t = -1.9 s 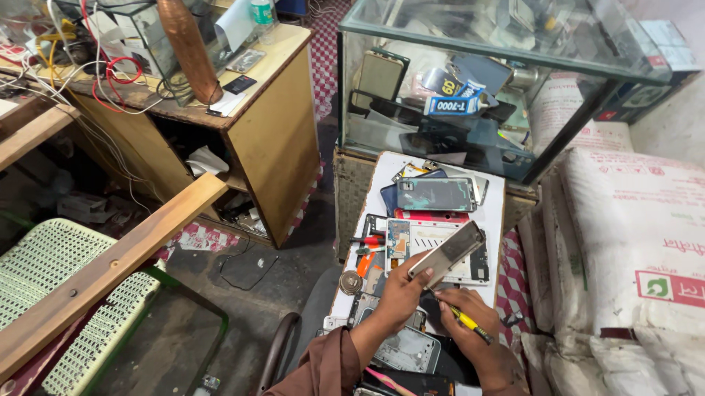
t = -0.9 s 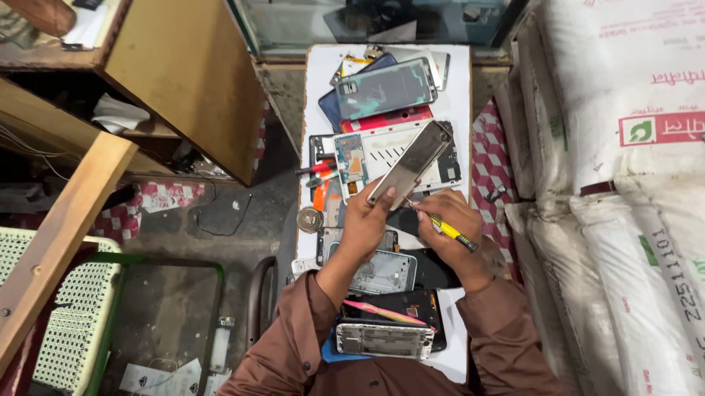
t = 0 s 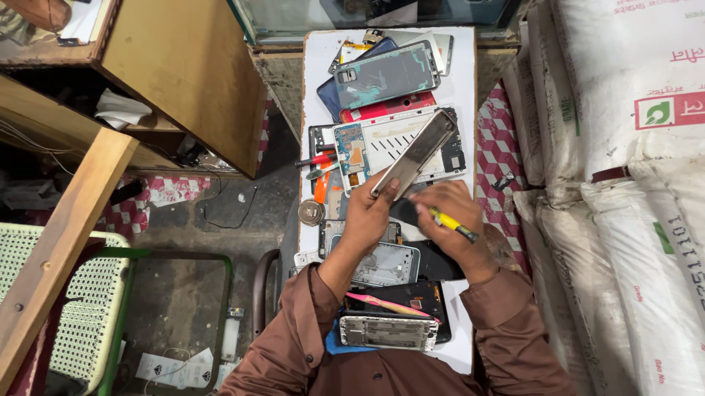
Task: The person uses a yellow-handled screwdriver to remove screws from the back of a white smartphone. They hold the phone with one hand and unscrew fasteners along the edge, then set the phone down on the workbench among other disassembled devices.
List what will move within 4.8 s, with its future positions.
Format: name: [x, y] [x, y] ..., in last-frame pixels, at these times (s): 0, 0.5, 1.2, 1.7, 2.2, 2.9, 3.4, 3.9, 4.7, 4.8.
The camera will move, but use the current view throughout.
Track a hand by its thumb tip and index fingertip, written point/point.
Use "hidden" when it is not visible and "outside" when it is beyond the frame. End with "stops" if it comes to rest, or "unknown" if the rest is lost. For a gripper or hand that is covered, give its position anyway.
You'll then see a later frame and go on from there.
white smartphone: [414, 155] [415, 156] [413, 158] [414, 168] [409, 159] [406, 162] [404, 167] stops
yellow-handled screwdriver: [447, 221] [445, 220] [463, 214] [454, 218] [449, 217] stops
right hand: [417, 208]/[414, 200] [414, 214]/[410, 204] [435, 195]/[431, 188] [427, 201]/[425, 192] [426, 201]/[422, 190] [427, 198]/[424, 189] [416, 197]/[414, 187] stops

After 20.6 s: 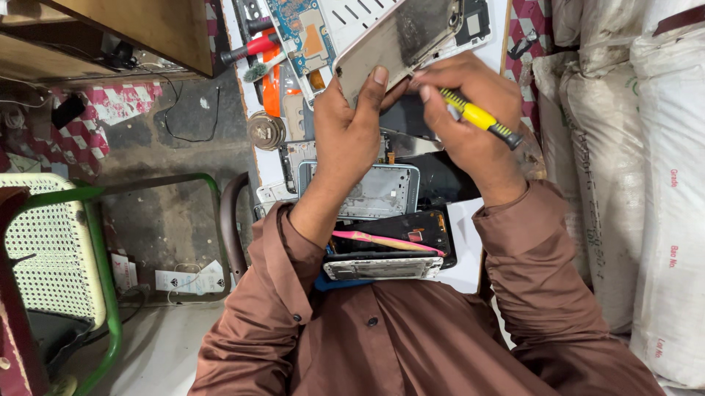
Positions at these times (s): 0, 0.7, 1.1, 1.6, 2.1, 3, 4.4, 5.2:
right hand: [424, 92]/[423, 84] [422, 93]/[420, 88] [420, 94]/[419, 86] [422, 90]/[420, 82] [422, 95]/[419, 84] [427, 89]/[423, 84] [435, 82]/[435, 77] [431, 81]/[430, 71]

